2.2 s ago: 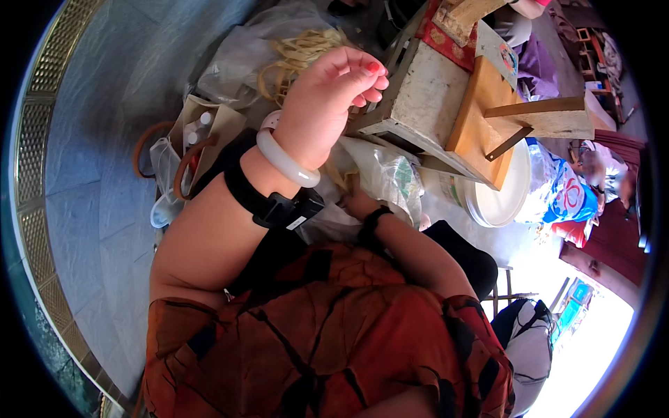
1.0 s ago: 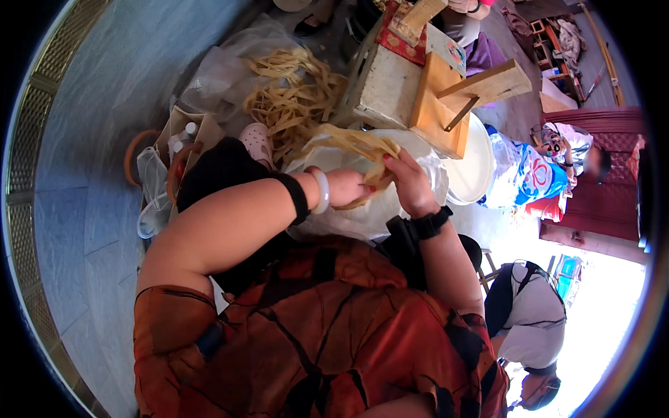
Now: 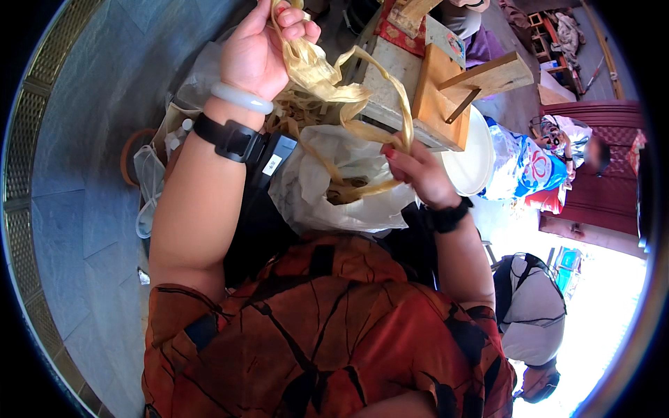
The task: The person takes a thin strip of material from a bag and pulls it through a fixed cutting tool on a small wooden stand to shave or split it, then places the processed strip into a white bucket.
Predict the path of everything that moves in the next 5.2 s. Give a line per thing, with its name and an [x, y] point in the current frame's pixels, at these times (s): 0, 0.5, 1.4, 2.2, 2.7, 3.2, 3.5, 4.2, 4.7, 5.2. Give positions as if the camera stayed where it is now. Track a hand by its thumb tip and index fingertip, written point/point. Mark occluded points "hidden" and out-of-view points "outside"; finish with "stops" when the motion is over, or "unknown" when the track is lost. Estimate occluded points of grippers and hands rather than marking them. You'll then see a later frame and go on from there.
long pale yellow strip: [340, 94] [333, 99] [371, 146] [374, 184] [432, 179] [414, 217] [417, 198] [429, 171] [437, 174] [444, 139]
left hand: outside/[278, 12] [313, 21]/[324, 35] [369, 153]/[382, 127] [398, 179]/[392, 177] [428, 194]/[442, 185] [405, 215]/[409, 214] [405, 194]/[425, 185] [425, 174]/[427, 173] [433, 140]/[429, 140] [434, 129]/[425, 135]
right hand: [390, 149]/[387, 154] [390, 148]/[390, 133] [375, 156]/[369, 130] [407, 185]/[407, 176] [416, 209]/[421, 202] [426, 206]/[432, 203] [424, 179]/[420, 179] [430, 185]/[428, 179] [454, 180]/[450, 181] [462, 152]/[465, 148]

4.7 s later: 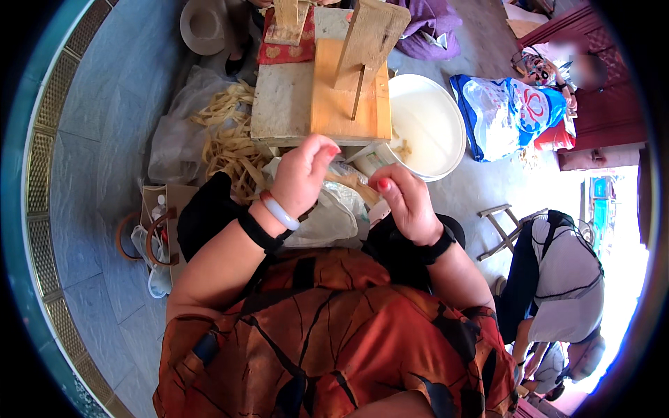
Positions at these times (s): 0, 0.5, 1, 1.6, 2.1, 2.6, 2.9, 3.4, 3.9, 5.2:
long pale yellow strip: [353, 182] [352, 139] [357, 151] [346, 196] [348, 178] [340, 169] [347, 176] [341, 179] [348, 102] [343, 155]
left hand: [334, 148]/[334, 149] [336, 134]/[331, 144] [356, 137]/[354, 144] [344, 199]/[354, 190] [340, 181]/[347, 166] [339, 178]/[345, 173] [340, 173]/[346, 176] [346, 154]/[345, 152] [330, 96]/[325, 98] [331, 166]/[352, 150]
right hand: [376, 181]/[376, 183] [381, 143]/[382, 137] [370, 165]/[364, 141] [356, 194]/[351, 189] [350, 184]/[347, 163] [356, 183]/[355, 175] [349, 185]/[358, 190] [351, 192]/[354, 183] [372, 111]/[376, 105] [352, 217]/[351, 215]

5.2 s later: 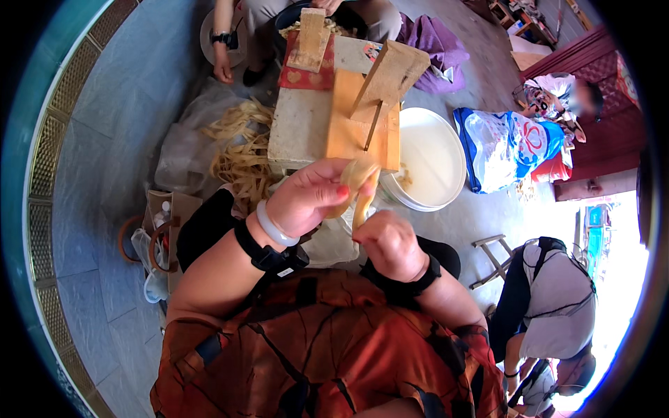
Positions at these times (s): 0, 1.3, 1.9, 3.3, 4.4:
long pale yellow strip: [358, 183] [360, 189] [361, 200] [342, 189] [359, 198]
left hand: [348, 193]/[367, 180] [360, 196]/[361, 191] [349, 172]/[350, 171] [318, 190]/[330, 193] [358, 204]/[360, 198]
right hand: [359, 240]/[360, 237] [365, 209]/[367, 200] [382, 203]/[386, 205] [371, 234]/[362, 221] [372, 206]/[376, 195]

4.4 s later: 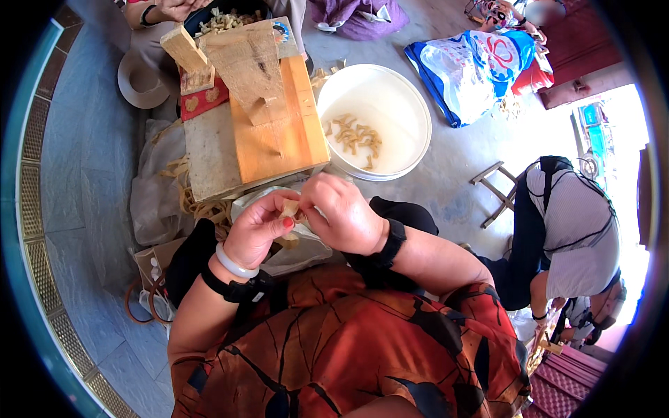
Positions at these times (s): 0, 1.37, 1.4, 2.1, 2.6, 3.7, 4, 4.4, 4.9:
long pale yellow strip: [291, 211] [277, 153] [275, 141] [258, 194] [297, 233] [284, 202] [287, 202] [298, 197] [282, 226]
left hand: [291, 218]/[293, 208] [257, 144]/[261, 156] [254, 133]/[258, 145] [252, 202]/[258, 204] [299, 240]/[304, 229] [289, 213]/[292, 201] [293, 214]/[293, 203] [292, 206]/[297, 202] [277, 194]/[281, 195]
right hand: [310, 212]/[306, 202] [313, 143]/[311, 137] [310, 135]/[309, 128] [322, 216]/[297, 211] [305, 220]/[296, 217] [304, 221]/[296, 203] [303, 214]/[296, 203] [302, 206]/[311, 203] [297, 236]/[295, 230]

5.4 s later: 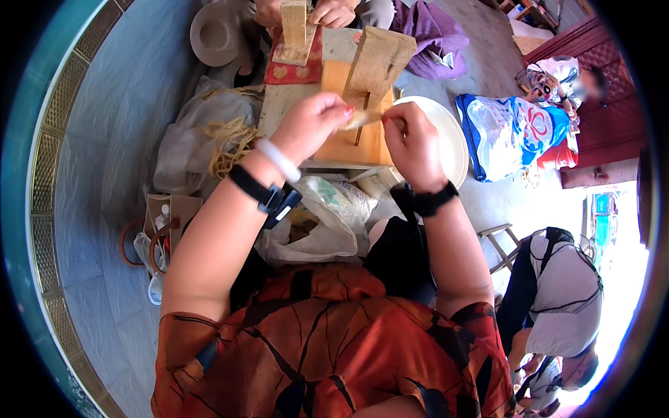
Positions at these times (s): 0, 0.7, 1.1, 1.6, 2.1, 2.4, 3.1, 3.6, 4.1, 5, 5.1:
long pale yellow strip: [364, 118] [234, 186] [199, 236] [236, 262] [366, 235] [336, 267] [337, 242] [350, 208] [355, 194] [354, 191] [355, 187]
left hand: [351, 112]/[349, 118] [77, 54]/[144, 84] [156, 282]/[154, 272] [232, 270]/[226, 265] [365, 241]/[373, 235] [358, 252]/[358, 250] [338, 240]/[348, 228] [345, 211]/[348, 198] [349, 199]/[354, 191] [352, 165]/[354, 162] [347, 165]/[346, 168]
right hand: [391, 122]/[392, 117] [266, 227]/[255, 213] [259, 206]/[253, 184] [269, 292]/[247, 280] [364, 256]/[372, 243] [373, 255]/[361, 247] [354, 241]/[351, 238] [352, 215]/[353, 202] [359, 207]/[357, 209] [370, 201]/[375, 192] [380, 196]/[384, 188]

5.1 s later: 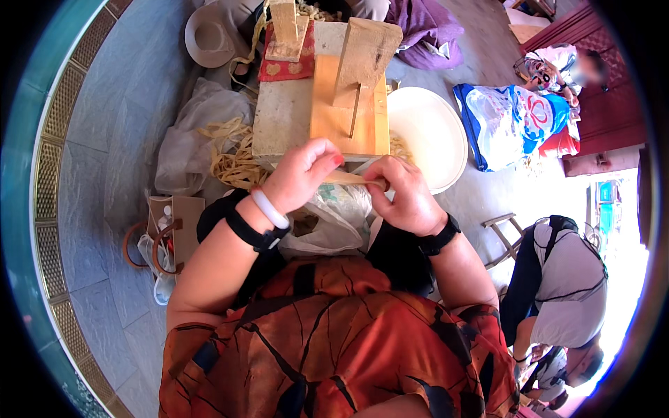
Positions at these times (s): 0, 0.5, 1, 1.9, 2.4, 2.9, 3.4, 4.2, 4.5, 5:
long pale yellow strip: [347, 179] [346, 114] [348, 171] [348, 191] [348, 179] [341, 192] [353, 107] [338, 167] [349, 207] [362, 209]
left hand: [339, 157]/[338, 160] [327, 105]/[318, 113] [325, 178]/[325, 187] [343, 194]/[346, 180] [342, 180]/[348, 179] [343, 173]/[346, 168] [338, 99]/[332, 110] [326, 178]/[350, 165] [348, 209]/[358, 196] [355, 210]/[363, 195]
right hand: [373, 186]/[377, 178] [374, 119]/[376, 113] [384, 169]/[382, 154] [356, 199]/[351, 182] [348, 192]/[350, 195] [344, 205]/[347, 198] [380, 114]/[380, 109] [354, 214]/[343, 207] [354, 212]/[352, 209] [364, 184]/[357, 182]

